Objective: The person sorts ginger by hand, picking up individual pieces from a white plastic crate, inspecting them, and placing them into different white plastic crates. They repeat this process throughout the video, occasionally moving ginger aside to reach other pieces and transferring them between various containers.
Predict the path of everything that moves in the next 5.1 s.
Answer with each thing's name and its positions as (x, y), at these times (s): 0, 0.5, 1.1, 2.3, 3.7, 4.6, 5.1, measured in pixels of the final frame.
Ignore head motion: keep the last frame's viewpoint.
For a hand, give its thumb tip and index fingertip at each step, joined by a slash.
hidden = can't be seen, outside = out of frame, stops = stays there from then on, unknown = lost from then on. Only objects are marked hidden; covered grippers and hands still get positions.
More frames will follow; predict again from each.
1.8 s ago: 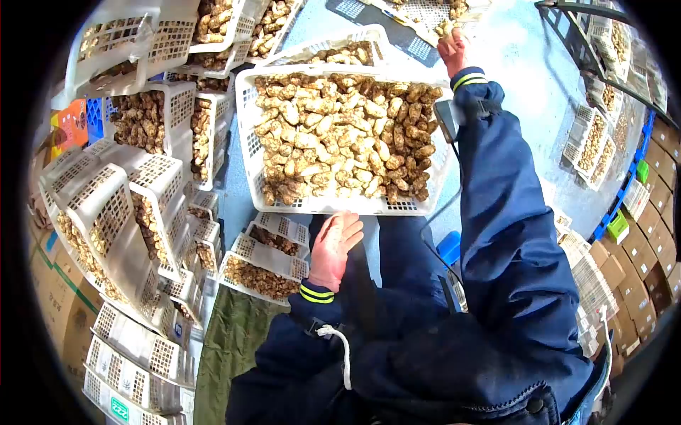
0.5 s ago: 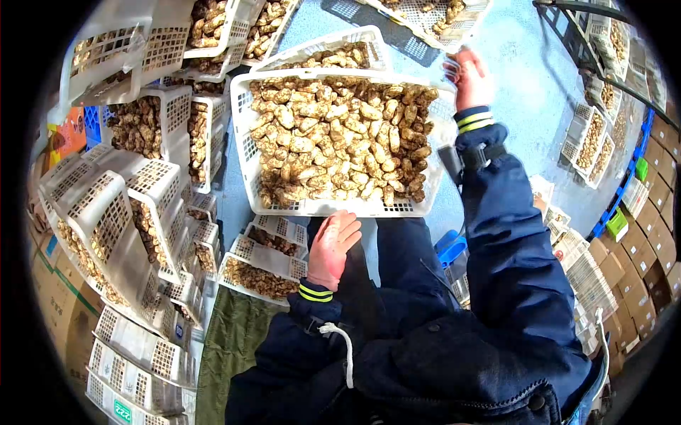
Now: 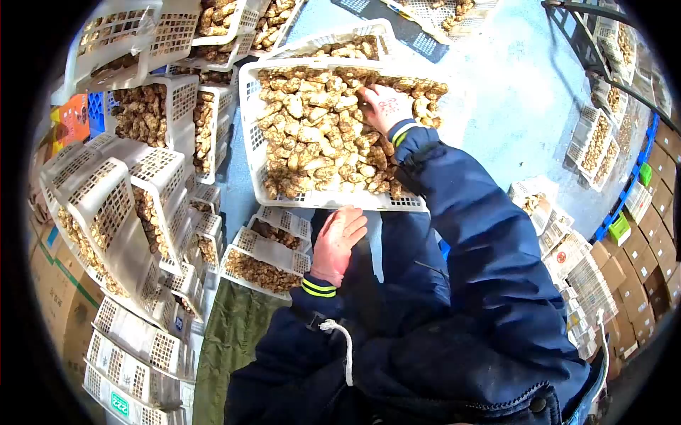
small pale ginger piece: (362, 98) (399, 104) outside outside (482, 75) hidden hidden
left hand: (337, 213)/(350, 205) (328, 214)/(343, 199) (463, 188)/(472, 182) (480, 105)/(481, 99) (434, 240)/(413, 239) (340, 234)/(341, 222) (321, 241)/(328, 229)
right hand: (366, 103)/(363, 86) (395, 113)/(391, 98) (556, 92)/(550, 82) outside (467, 65)/(464, 69) (348, 145)/(335, 128) (278, 177)/(268, 164)

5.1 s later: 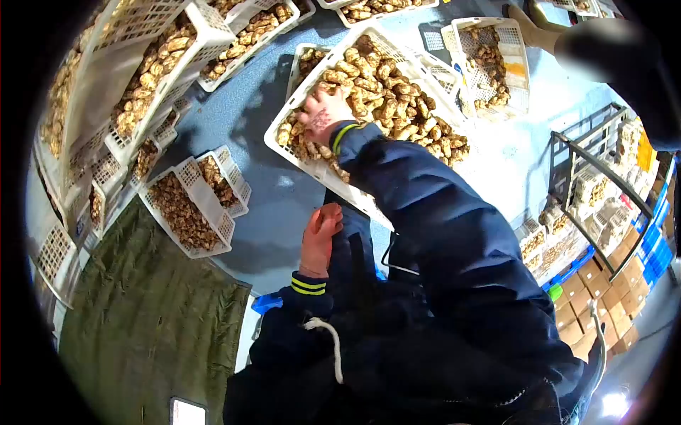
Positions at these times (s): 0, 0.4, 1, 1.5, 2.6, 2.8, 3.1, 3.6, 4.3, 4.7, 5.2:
pale oblong ginger piece: hidden hidden hidden hidden (331, 125) (343, 134) (352, 158) (349, 168) hidden hidden hidden
small brown ginger piece: hidden hidden hidden hidden hidden hidden hidden hidden hidden (375, 108) (502, 111)
left hand: (329, 211)/(334, 203) (342, 212)/(348, 206) (335, 221)/(341, 214) (329, 221)/(335, 214) (322, 226)/(329, 219) (319, 226)/(327, 218) (329, 225)/(335, 218) (342, 222)/(347, 217) (355, 225)/(359, 217) (345, 224)/(350, 216) (384, 216)/(386, 212)
right hand: (312, 128)/(308, 111) (386, 144)/(375, 136) (329, 157)/(319, 139) (379, 165)/(369, 151) (329, 143)/(330, 118) (341, 145)/(341, 122) (365, 153)/(348, 146) (350, 175)/(342, 169) (394, 95)/(399, 79) (375, 104)/(372, 105) (503, 102)/(499, 103)

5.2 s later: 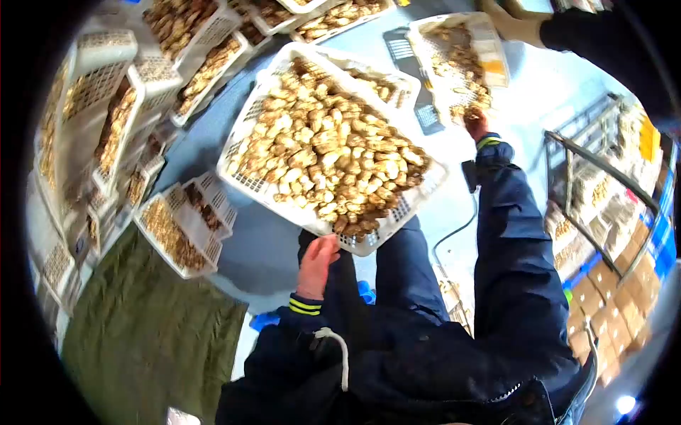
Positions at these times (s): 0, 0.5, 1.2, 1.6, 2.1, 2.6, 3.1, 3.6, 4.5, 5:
small tan ginger piece: hidden (285, 118) (289, 137) (474, 102) hidden hidden hidden hidden hidden hidden
plump pale ginger piece: hidden hidden hidden hidden hidden hidden (292, 102) (289, 99) (466, 97) (395, 103)
left hand: (325, 240)/(331, 236) (318, 243)/(325, 236) (272, 252)/(281, 244) (310, 244)/(318, 239) (284, 251)/(291, 243) (285, 251)/(293, 243) (275, 252)/(282, 244) (272, 251)/(279, 243) (302, 247)/(309, 241) (301, 247)/(310, 240)
right hand: (471, 103)/(467, 104) (297, 121)/(291, 106) (290, 127)/(289, 129) (479, 91)/(475, 89) (274, 96)/(281, 86) (306, 144)/(304, 144) (298, 110)/(298, 93) (289, 103)/(293, 90) (468, 95)/(463, 96) (410, 98)/(396, 103)

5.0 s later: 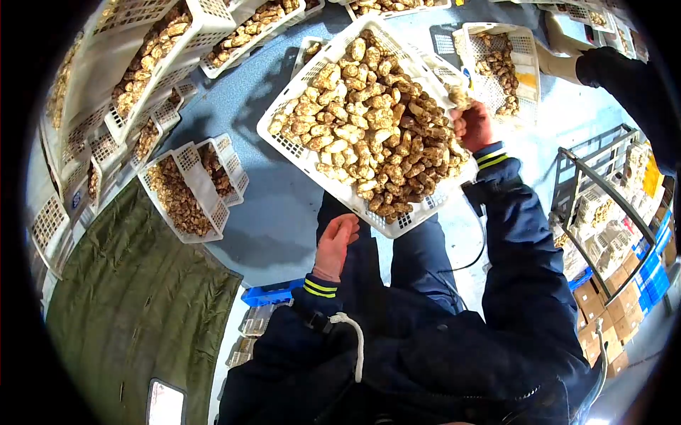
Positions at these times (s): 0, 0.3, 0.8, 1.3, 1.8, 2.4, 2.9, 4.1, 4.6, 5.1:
plump pale ginger piece: (459, 97) (377, 108) (343, 134) hidden hidden hidden hidden hidden hidden hidden
rounded tan ginger piece: hidden hidden hidden (326, 97) (421, 97) hidden hidden hidden hidden hidden
oval tan ginger piece: hidden hidden hidden hidden hidden hidden hidden hidden (389, 88) (368, 135)
left hand: (346, 221)/(353, 214) (335, 220)/(342, 214) (324, 222)/(331, 214) (318, 222)/(325, 214) (329, 220)/(336, 214) (350, 221)/(356, 215) (328, 223)/(336, 217) (326, 222)/(334, 215) (328, 220)/(336, 214) (339, 218)/(346, 213)
right hand: (474, 95)/(460, 97) (395, 99)/(365, 119) (367, 117)/(360, 123) (331, 100)/(331, 85) (425, 106)/(424, 85) (440, 97)/(439, 83) (399, 109)/(399, 101) (369, 114)/(366, 102) (392, 97)/(395, 88) (378, 145)/(373, 139)

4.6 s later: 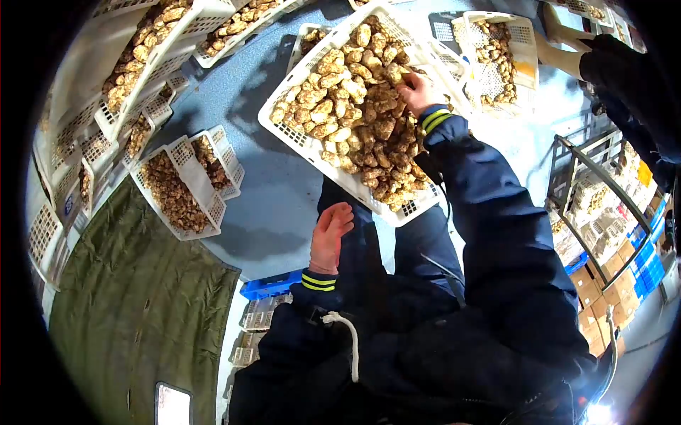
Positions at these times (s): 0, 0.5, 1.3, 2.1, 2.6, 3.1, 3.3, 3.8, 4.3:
oval tan ginger piece: (396, 74) (377, 122) hidden hidden hidden hidden hidden hidden hidden
thick brown ginger piece: hidden hidden hidden (433, 117) (291, 119) hidden hidden hidden hidden
left hand: (337, 210)/(344, 203) (350, 208)/(355, 202) (311, 200)/(319, 192) (383, 184)/(383, 159) (295, 129)/(303, 123) unknown
right hand: (399, 84)/(402, 75) (387, 132)/(381, 127) (367, 75)/(376, 73) (436, 138)/(421, 135) (394, 149)/(387, 135) (305, 89)/(298, 74) (351, 59)/(341, 38) (225, 0)/outside (311, 100)/(305, 103)

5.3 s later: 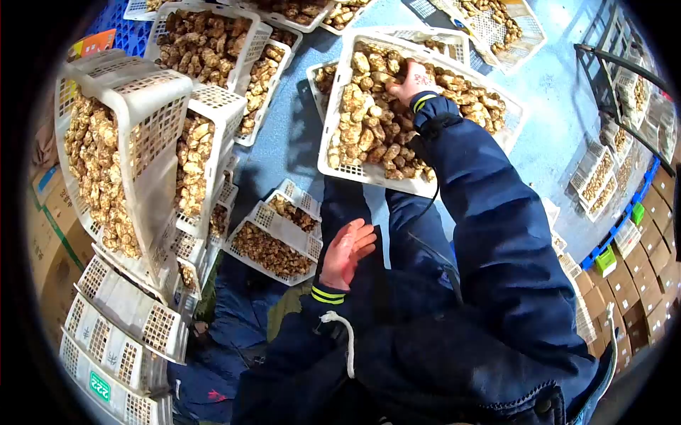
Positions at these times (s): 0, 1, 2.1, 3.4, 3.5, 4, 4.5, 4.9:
short tan ginger piece: hidden hidden (388, 63) (517, 54) (535, 54) hidden hidden hidden
left hand: (349, 230)/(359, 220) (339, 223)/(351, 215) (332, 223)/(345, 215) (329, 226)/(343, 214) (327, 227)/(341, 214) (329, 216)/(341, 209) (329, 214)/(340, 208) (322, 211)/(335, 203)
right hand: (389, 82)/(411, 58) (450, 151)/(452, 141) (390, 73)/(393, 60) (523, 44)/(519, 42) (540, 47)/(535, 44) (385, 75)/(389, 61) (411, 105)/(409, 92) (407, 120)/(405, 117)

